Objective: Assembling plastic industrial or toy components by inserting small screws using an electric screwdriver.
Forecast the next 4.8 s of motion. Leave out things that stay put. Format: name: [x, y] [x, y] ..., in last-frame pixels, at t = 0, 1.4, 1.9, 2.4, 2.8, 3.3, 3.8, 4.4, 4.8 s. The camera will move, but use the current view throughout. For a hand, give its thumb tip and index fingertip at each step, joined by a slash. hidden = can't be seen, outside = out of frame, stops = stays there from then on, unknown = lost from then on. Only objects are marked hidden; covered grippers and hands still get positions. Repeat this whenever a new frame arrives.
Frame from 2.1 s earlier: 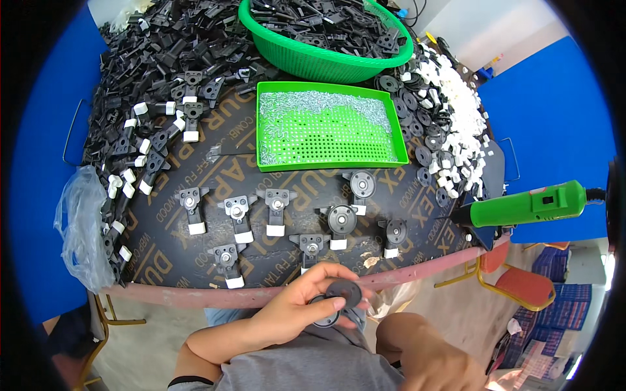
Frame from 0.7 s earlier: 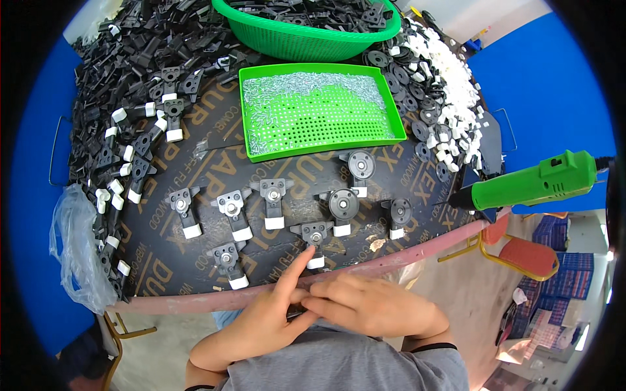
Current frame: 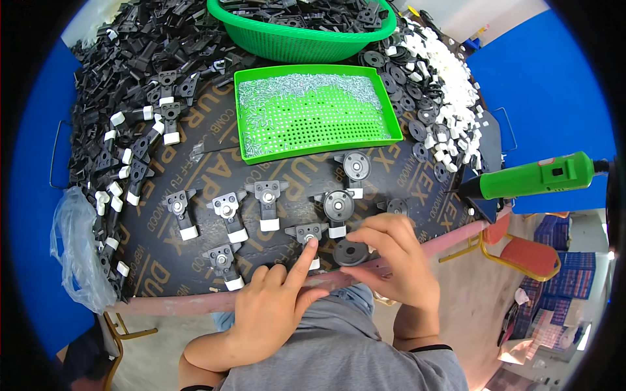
black plastic disc: [350, 253] hidden hidden hidden [309, 241] stops
black plastic disc: hidden [264, 276] [262, 271] [246, 261] [277, 219] [274, 197] [269, 197] stops
left hand: [321, 295]/[314, 244] [269, 287]/[245, 218] [259, 270]/[245, 242] [265, 269]/[226, 209] [231, 252]/[188, 198] [193, 231]/[168, 211] [195, 231]/[175, 212] [192, 227]/[177, 213] [184, 227]/[172, 218]
right hand: [349, 269]/[352, 237] [279, 296]/[258, 255] [274, 291]/[249, 257] [273, 277]/[262, 231] [280, 251]/[276, 208] [272, 221]/[286, 182] [274, 221]/[270, 178] [269, 216]/[267, 178] [435, 299]/[453, 258]

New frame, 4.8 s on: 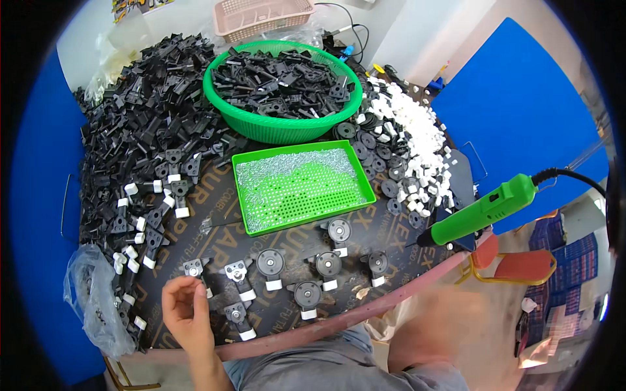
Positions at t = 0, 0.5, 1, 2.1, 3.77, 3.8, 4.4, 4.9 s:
black plastic disc: hidden hidden hidden hidden [354, 134] [338, 144] [225, 328] [243, 271]
black plastic disc: hidden hidden hidden hidden [174, 315] [177, 320] [212, 345] [197, 345]
left hand: [197, 290]/[186, 282] [187, 281]/[181, 278] [191, 278]/[186, 276] [169, 289]/[162, 288] [147, 286]/[168, 287] [150, 289]/[173, 292] [226, 330]/[228, 334] [183, 324]/[203, 320]
right hand: [406, 319]/[409, 287] [366, 169]/[358, 135] [364, 151]/[355, 139] [448, 163]/[449, 154] [367, 140]/[379, 123] [348, 161]/[358, 141] [246, 351]/[221, 316] [262, 285]/[237, 256]

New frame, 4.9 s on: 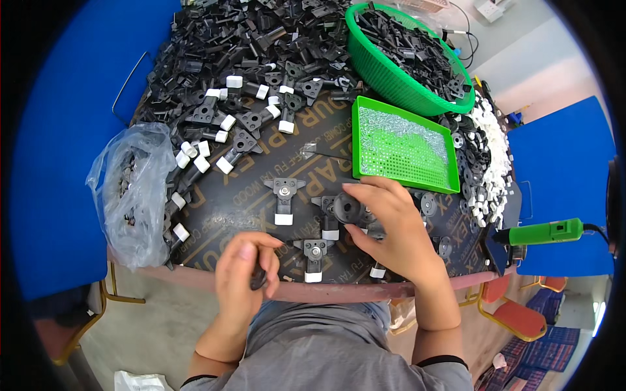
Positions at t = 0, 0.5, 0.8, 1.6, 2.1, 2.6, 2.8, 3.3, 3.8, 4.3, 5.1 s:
black plastic disc: [346, 207] [333, 212] [332, 210] [332, 210] [332, 210] [332, 210] [332, 210] [332, 210] [332, 210] [332, 210] hidden
black plastic disc: [258, 274] [257, 258] [268, 256] [306, 272] [315, 286] [316, 253] stops
black plastic disc: hidden [242, 240] [250, 243] [270, 299] [289, 305] [240, 269] [239, 264] [244, 256] [265, 256] [284, 254] [285, 203]
left hand: [253, 245]/[277, 247] [238, 235]/[262, 223] [245, 233]/[270, 218] [307, 282]/[294, 275] [318, 289]/[308, 290] [236, 264]/[247, 253] [232, 257]/[247, 248] [245, 252]/[260, 235] [271, 257]/[269, 237] [288, 255]/[278, 236] [266, 227]/[251, 208]
right hand: [355, 229]/[350, 191] [342, 230]/[333, 197] [327, 251]/[327, 214] [328, 280]/[333, 267] [320, 299]/[316, 268] [325, 272]/[314, 238] [325, 272]/[314, 236] [331, 269]/[311, 242] [334, 270]/[312, 241] [296, 275]/[283, 236] [300, 226]/[297, 186]

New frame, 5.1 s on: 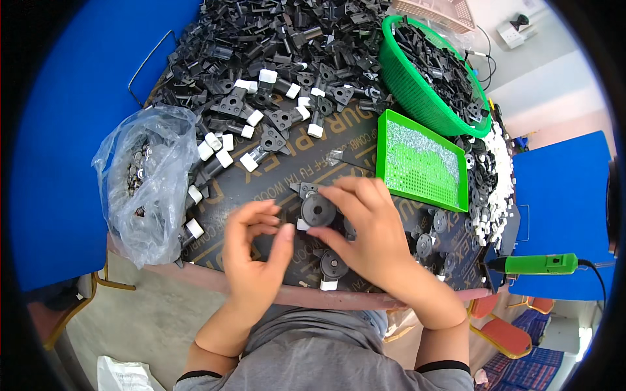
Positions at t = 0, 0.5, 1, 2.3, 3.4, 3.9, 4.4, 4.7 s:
green electric screwdriver: [537, 264] [537, 264] [537, 264] [539, 219] [514, 207] [524, 213] [524, 240] [520, 240]
black plastic disc: [318, 210] [312, 194] [311, 196] hidden hidden [356, 193] stops
left hand: [289, 231]/[276, 210] [275, 227]/[272, 217] [275, 230]/[273, 219] [389, 201]/[408, 178] [379, 206]/[393, 189] [425, 232]/[444, 211] [422, 231]/[437, 213] [422, 232]/[436, 213]
right hand: [321, 233]/[326, 193] [315, 216]/[321, 179] [318, 218]/[313, 180] [535, 198]/[543, 194] [505, 184]/[509, 174] [521, 196]/[523, 183] [515, 220]/[517, 198] [504, 218]/[509, 197]

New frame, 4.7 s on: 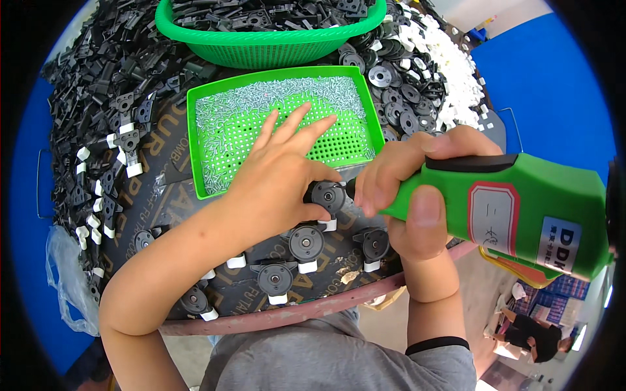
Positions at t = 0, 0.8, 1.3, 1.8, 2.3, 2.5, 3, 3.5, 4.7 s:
green electric screwdriver: [489, 208] [475, 95] [464, 95] [538, 186] [486, 216] [486, 215] [511, 193] [460, 93] [488, 240]
right hand: [410, 194]/[431, 127] [429, 75]/[439, 55] [411, 76]/[420, 59] [531, 171]/[522, 99] [405, 214]/[423, 139] [410, 209]/[426, 140] [486, 202]/[470, 120] [404, 75]/[413, 55] [388, 247]/[417, 183]

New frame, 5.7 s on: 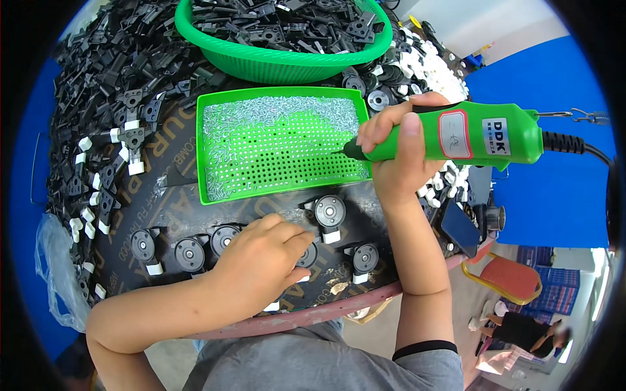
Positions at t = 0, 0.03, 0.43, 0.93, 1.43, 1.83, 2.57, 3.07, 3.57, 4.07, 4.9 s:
green electric screwdriver: [450, 133] [450, 133] [499, 272] [453, 290] [430, 297] [473, 152] [498, 173] [436, 291] [424, 293] [501, 223] [500, 224]
left hand: [302, 276]/[310, 238] [302, 276]/[310, 238] [305, 273]/[312, 236] [303, 270]/[309, 239] [303, 269]/[305, 244] [312, 264]/[315, 222] [309, 257]/[310, 224] [307, 256]/[308, 222] [306, 256]/[309, 224] [312, 258]/[310, 225] [312, 256]/[307, 223]
right hand: [404, 115]/[414, 93] [404, 115]/[413, 93] [480, 275]/[490, 206] [392, 308]/[414, 232] [349, 327]/[375, 253] [453, 136]/[454, 99] [495, 150]/[484, 102] [373, 317]/[398, 233] [369, 320]/[396, 246] [491, 204]/[493, 153] [483, 189]/[473, 137]

